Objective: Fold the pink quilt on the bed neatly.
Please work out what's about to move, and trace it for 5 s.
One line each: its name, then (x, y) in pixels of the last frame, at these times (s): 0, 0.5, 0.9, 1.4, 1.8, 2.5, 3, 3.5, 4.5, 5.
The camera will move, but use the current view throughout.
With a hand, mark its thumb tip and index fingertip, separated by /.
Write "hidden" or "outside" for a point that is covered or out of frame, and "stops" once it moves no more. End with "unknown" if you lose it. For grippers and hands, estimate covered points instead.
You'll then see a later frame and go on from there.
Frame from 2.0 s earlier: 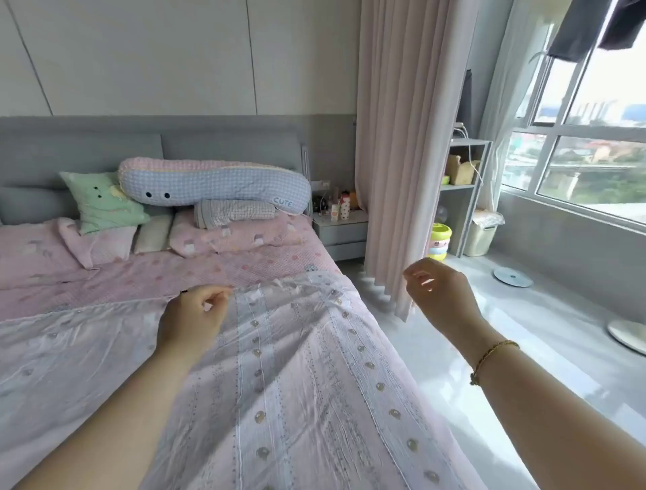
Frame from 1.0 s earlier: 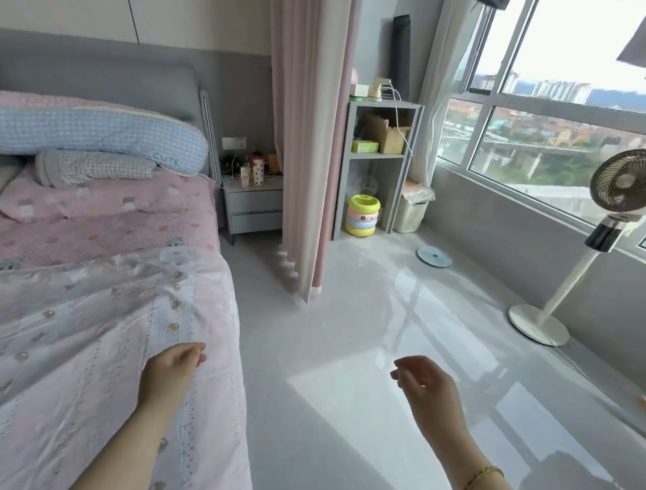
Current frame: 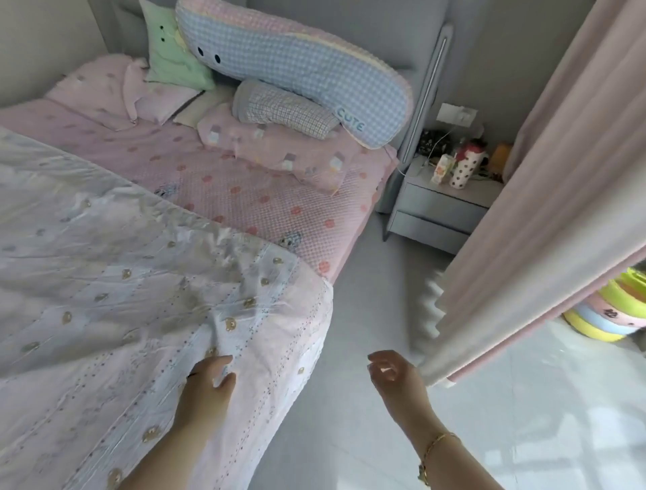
pink striped quilt with bear pattern: (121, 318) (121, 318) (121, 318) (121, 318) (158, 305) (146, 314) (148, 312) (158, 301) (101, 302) outside
left hand: (227, 372)/(231, 358) (260, 284)/(248, 263) (258, 297)/(246, 276) (295, 259)/(294, 248) (293, 265)/(300, 264) (278, 293)/(281, 284) (281, 280)/(282, 281) (297, 285)/(297, 281) (250, 344)/(251, 327) (83, 407)/(96, 380)
right hand: (369, 366)/(364, 362) (321, 285)/(318, 281) (311, 276)/(312, 269) (311, 281)/(305, 276) (322, 288)/(318, 287) (296, 292)/(295, 277) (302, 316)/(302, 299) (322, 299)/(325, 296) (303, 322)/(297, 325) (219, 418)/(211, 405)

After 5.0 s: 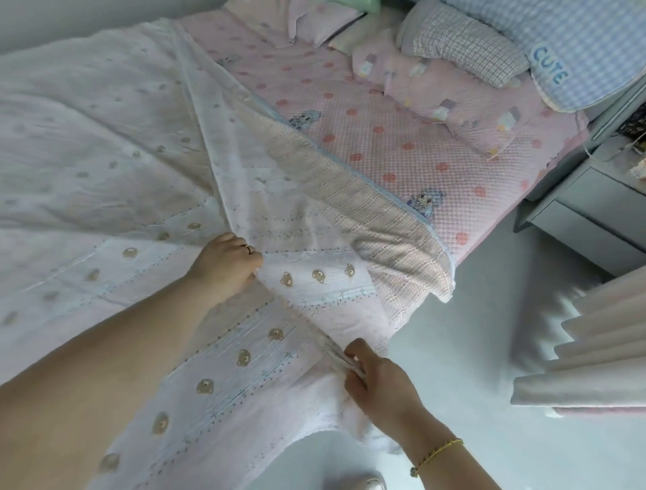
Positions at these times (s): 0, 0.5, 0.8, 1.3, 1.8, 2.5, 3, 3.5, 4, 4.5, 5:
pink striped quilt with bear pattern: (161, 212) outside outside outside outside outside outside outside (39, 357) (12, 352) (9, 296)
left hand: (227, 299)/(242, 280) (50, 361)/(74, 342) outside outside outside outside outside outside (37, 445)/(47, 434) outside/(19, 406) outside
right hand: (348, 365)/(339, 348) (151, 472)/(162, 450) outside outside outside outside outside outside (249, 394)/(265, 387) (220, 395)/(236, 368) outside

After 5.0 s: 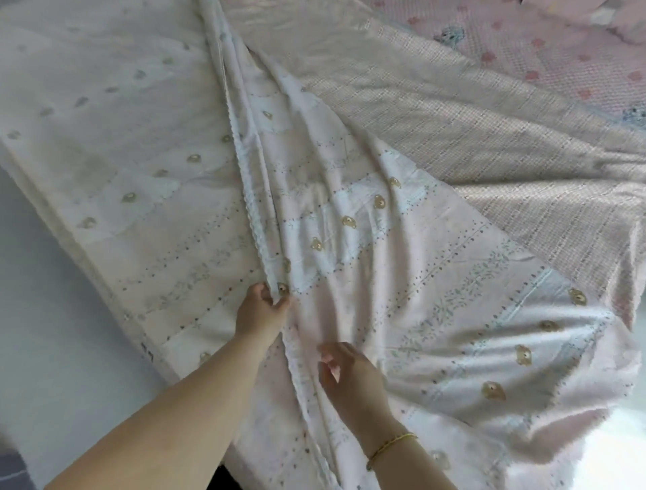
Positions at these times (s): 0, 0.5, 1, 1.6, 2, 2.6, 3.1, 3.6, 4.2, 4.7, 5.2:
pink striped quilt with bear pattern: (273, 253) (245, 222) (207, 211) (197, 182) (190, 144) (156, 135) (141, 145) (124, 132) (79, 64) (83, 69) (82, 80)
left hand: (289, 291)/(275, 292) (279, 253)/(276, 257) (155, 255)/(156, 258) (161, 227)/(155, 236) (166, 168)/(160, 167) (115, 144)/(99, 144) (59, 179)/(41, 181) (82, 170)/(83, 176) (91, 88)/(84, 84) (88, 62)/(90, 71) (38, 87)/(38, 89)
right hand: (322, 359)/(312, 342) (272, 332)/(281, 307) (169, 361)/(170, 348) (179, 275)/(187, 265) (154, 217)/(176, 202) (119, 207)/(113, 204) (65, 287)/(74, 260) (74, 226)/(90, 213) (79, 104)/(77, 103) (36, 104)/(41, 113) (27, 146)/(25, 136)

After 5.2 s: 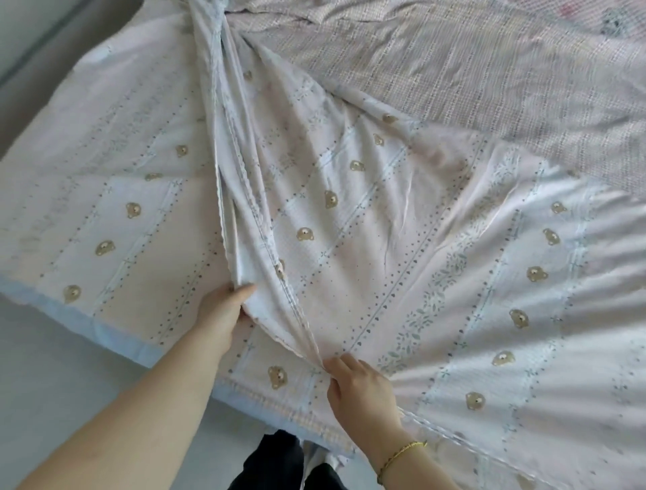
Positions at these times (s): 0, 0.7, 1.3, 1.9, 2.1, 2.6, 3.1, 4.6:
pink striped quilt with bear pattern: (323, 253) (329, 256) (318, 264) (243, 217) (213, 183) (189, 167) (185, 169) (124, 138)
left hand: (254, 285)/(255, 288) (275, 263)/(273, 278) (210, 314)/(221, 311) (194, 237)/(180, 227) (185, 200)/(185, 203) (169, 129)/(180, 138) (90, 170)/(96, 191) (10, 114)/(16, 124)
right hand: (336, 394)/(321, 380) (349, 394)/(320, 350) (345, 411)/(310, 387) (222, 293)/(226, 266) (177, 231)/(188, 206) (162, 199)/(162, 193) (125, 240)/(129, 226) (58, 231)/(49, 197)

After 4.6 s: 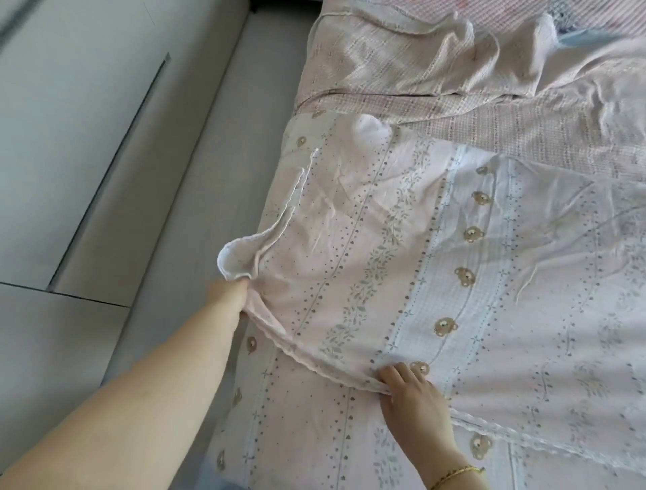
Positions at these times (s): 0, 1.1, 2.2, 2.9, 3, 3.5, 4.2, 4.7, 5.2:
pink striped quilt with bear pattern: (434, 293) (406, 344) (515, 389) (601, 385) (599, 379) (580, 365) outside outside outside
left hand: (243, 278)/(236, 283) (195, 426)/(201, 423) outside/(427, 489) (499, 489)/(501, 473) (514, 475)/(502, 450) outside outside outside outside
right hand: (382, 427)/(374, 391) outside/(382, 486) outside outside outside/(644, 466) outside outside outside outside

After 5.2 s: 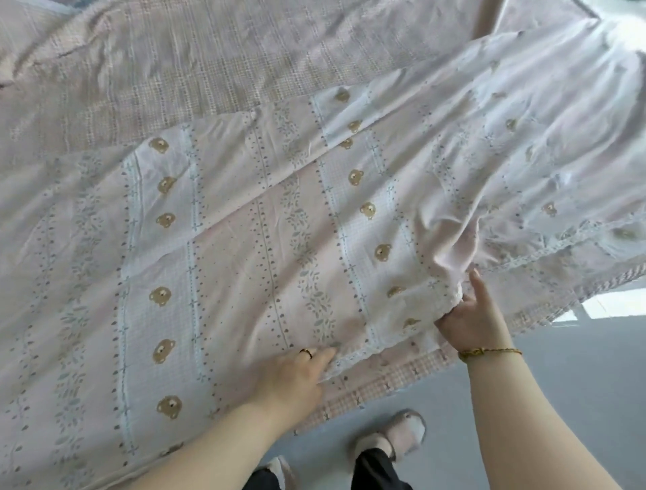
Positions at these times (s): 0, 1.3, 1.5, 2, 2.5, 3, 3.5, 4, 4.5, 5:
pink striped quilt with bear pattern: (303, 253) (519, 165) (533, 155) (607, 146) (622, 129) outside outside outside outside (608, 122)
left hand: (321, 360)/(338, 326) (559, 267)/(560, 245) (586, 250)/(591, 222) outside outside outside outside outside outside (567, 54)/(556, 38)
right hand: (454, 260)/(418, 257) outside outside outside outside outside outside outside outside outside

